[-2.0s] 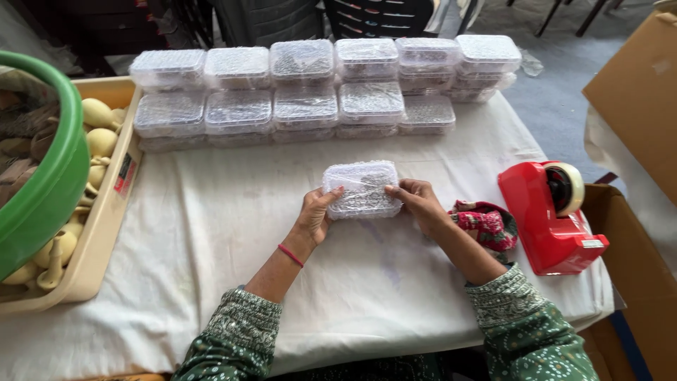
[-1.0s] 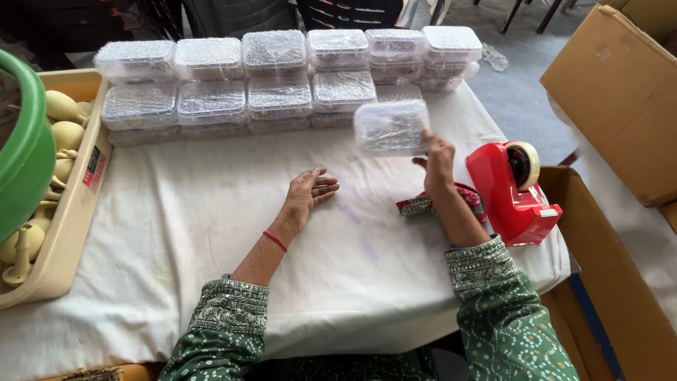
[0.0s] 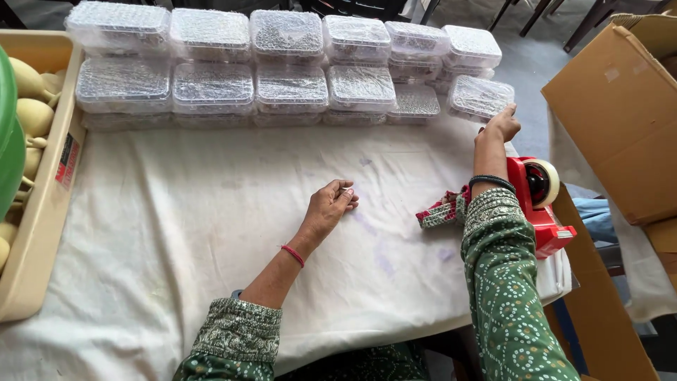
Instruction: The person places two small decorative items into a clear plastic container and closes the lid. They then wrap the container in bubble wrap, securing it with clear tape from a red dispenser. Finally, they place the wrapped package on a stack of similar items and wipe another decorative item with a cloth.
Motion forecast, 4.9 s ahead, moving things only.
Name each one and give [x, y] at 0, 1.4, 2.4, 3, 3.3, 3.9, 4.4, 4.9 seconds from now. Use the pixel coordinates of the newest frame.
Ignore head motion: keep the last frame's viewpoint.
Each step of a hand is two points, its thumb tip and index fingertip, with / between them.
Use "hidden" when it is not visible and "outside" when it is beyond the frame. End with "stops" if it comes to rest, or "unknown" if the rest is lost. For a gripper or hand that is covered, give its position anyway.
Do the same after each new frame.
bubble-wrapped plastic container: [481, 98] [460, 94] [486, 93] [457, 104] [455, 98] [458, 96] [465, 101] [465, 101]
right hand: [516, 104]/[499, 110] [459, 117]/[449, 92] [490, 96]/[502, 90] [465, 110]/[471, 119] [457, 106]/[457, 116] [438, 125]/[432, 91] [425, 127]/[429, 98] [453, 213]/[451, 195]

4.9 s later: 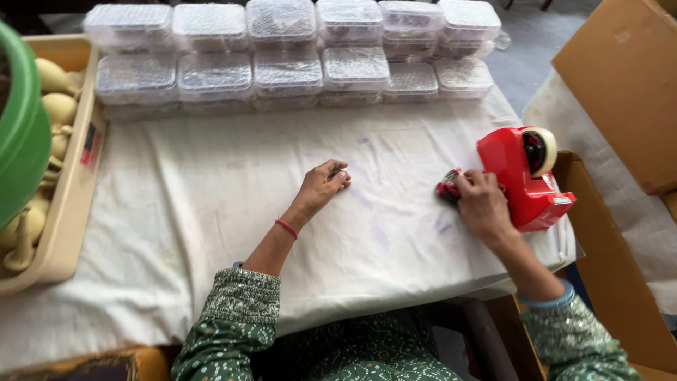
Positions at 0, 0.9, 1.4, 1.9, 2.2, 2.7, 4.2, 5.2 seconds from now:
red and green patterned cloth: [452, 187] [356, 211] [355, 206] [358, 205] [361, 200] [394, 174] [326, 197] [332, 176]
carved leaf-shaped wooden block: hidden hidden hidden hidden [4, 115] [312, 138] [319, 146] [337, 149]
right hand: [457, 199]/[455, 181] [377, 194]/[366, 177] [377, 192]/[369, 175] [371, 194]/[366, 175] [370, 191]/[366, 171] [389, 163]/[391, 146] [342, 190]/[334, 182] [350, 169]/[347, 162]

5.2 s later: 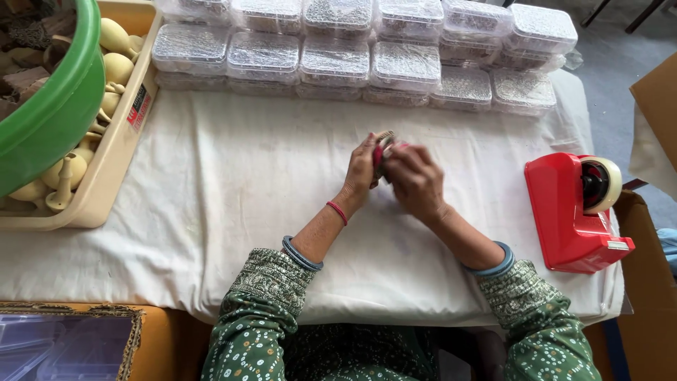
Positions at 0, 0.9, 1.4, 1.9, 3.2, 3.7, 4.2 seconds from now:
red and green patterned cloth: [385, 160] [416, 155] [392, 169] [417, 161] [391, 162] [382, 167] [404, 161]
carved leaf-shaped wooden block: [381, 144] [370, 144] [374, 150] [397, 163] [378, 148] [375, 143] [388, 150]
left hand: [370, 135]/[389, 144] [365, 122]/[380, 138] [366, 126]/[377, 117] [393, 139]/[408, 134] [368, 136]/[382, 135] [361, 134]/[375, 132] [376, 136]/[389, 139]
right hand: [392, 165]/[390, 158] [425, 152]/[419, 138] [392, 162]/[391, 148] [419, 149]/[414, 137] [401, 170]/[393, 155] [392, 173]/[384, 158] [405, 162]/[403, 152]

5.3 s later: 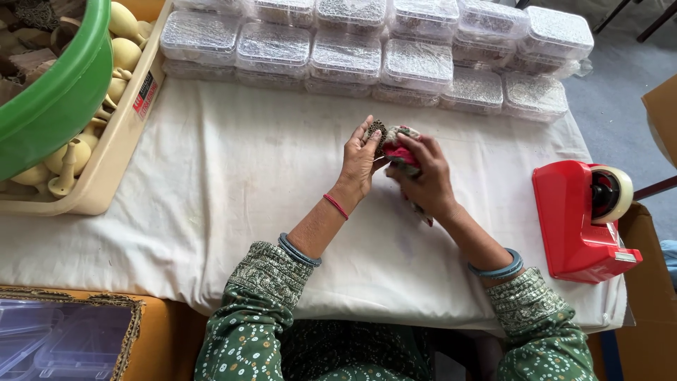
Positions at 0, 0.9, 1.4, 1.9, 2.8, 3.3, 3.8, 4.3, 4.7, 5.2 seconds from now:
red and green patterned cloth: [402, 156] [404, 161] [412, 167] [412, 162] [421, 157] [422, 165] [420, 156] [392, 173] [417, 160] [422, 163]
carved leaf-shaped wooden block: [374, 137] [390, 124] [397, 130] [400, 136] [396, 151] [395, 137] [391, 150] [377, 139] [394, 154] [393, 145]
left hand: [379, 132]/[377, 119] [381, 135]/[385, 120] [394, 134]/[400, 138] [391, 132]/[404, 145] [411, 164]/[399, 139] [397, 149]/[388, 135] [389, 138]/[401, 126] [385, 135]/[375, 119] [400, 162]/[399, 145] [403, 150]/[399, 138]
right hand: [397, 163]/[406, 138] [401, 164]/[398, 148] [410, 154]/[412, 138] [415, 163]/[415, 144] [419, 157]/[415, 137] [418, 156]/[415, 139] [412, 150]/[414, 131] [393, 183]/[387, 162] [420, 158]/[411, 142] [420, 155]/[413, 135]

